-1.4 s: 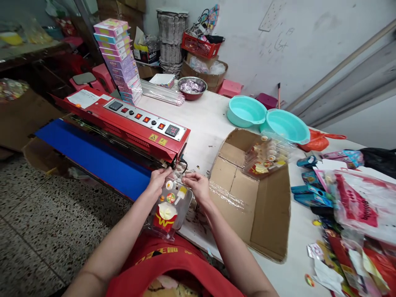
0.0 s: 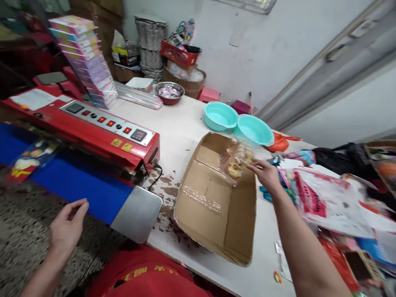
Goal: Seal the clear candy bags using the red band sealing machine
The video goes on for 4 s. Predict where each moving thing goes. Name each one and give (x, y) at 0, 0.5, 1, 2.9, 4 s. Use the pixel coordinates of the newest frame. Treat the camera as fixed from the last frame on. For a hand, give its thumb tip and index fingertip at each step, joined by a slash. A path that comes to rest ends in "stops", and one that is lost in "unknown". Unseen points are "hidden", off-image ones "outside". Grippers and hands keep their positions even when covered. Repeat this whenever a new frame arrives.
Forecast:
clear candy bag: (237, 163) (150, 216) (127, 225) hidden hidden
clear candy bag: hidden hidden hidden (237, 161) (135, 213)
left hand: (87, 205)/(85, 202) (139, 199)/(138, 180) (131, 183)/(131, 185) unknown
right hand: (247, 163)/(250, 167) (175, 196)/(175, 196) (141, 193)/(146, 192) (247, 162)/(246, 164) (154, 189)/(157, 188)

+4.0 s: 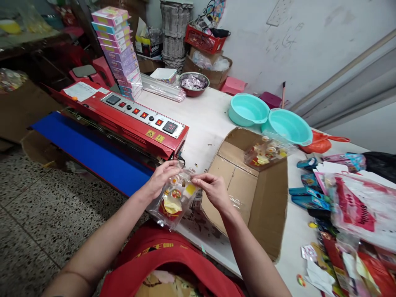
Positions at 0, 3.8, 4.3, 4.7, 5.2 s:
clear candy bag: hidden (150, 188) (115, 153) stops
clear candy bag: hidden (254, 149) (271, 150) (271, 152) (246, 197)
left hand: (181, 172)/(179, 165) (151, 162)/(146, 162) unknown
right hand: (192, 180)/(192, 179) (174, 162)/(181, 162) (282, 155)/(302, 145) (284, 151)/(288, 154) (256, 175)/(254, 173)

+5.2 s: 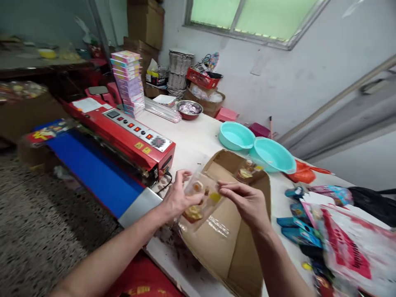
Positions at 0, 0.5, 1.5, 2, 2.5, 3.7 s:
clear candy bag: (199, 200) (148, 223) (117, 188) (99, 163) (77, 131) hidden
clear candy bag: (249, 172) (249, 172) (249, 172) (249, 169) (227, 169) (143, 220)
left hand: (198, 195)/(187, 174) (161, 184)/(161, 184) (124, 170)/(120, 169) unknown
right hand: (222, 188)/(222, 187) (173, 193)/(175, 194) (169, 173)/(176, 173) (261, 168)/(264, 162) (246, 164)/(247, 164) (156, 188)/(157, 188)

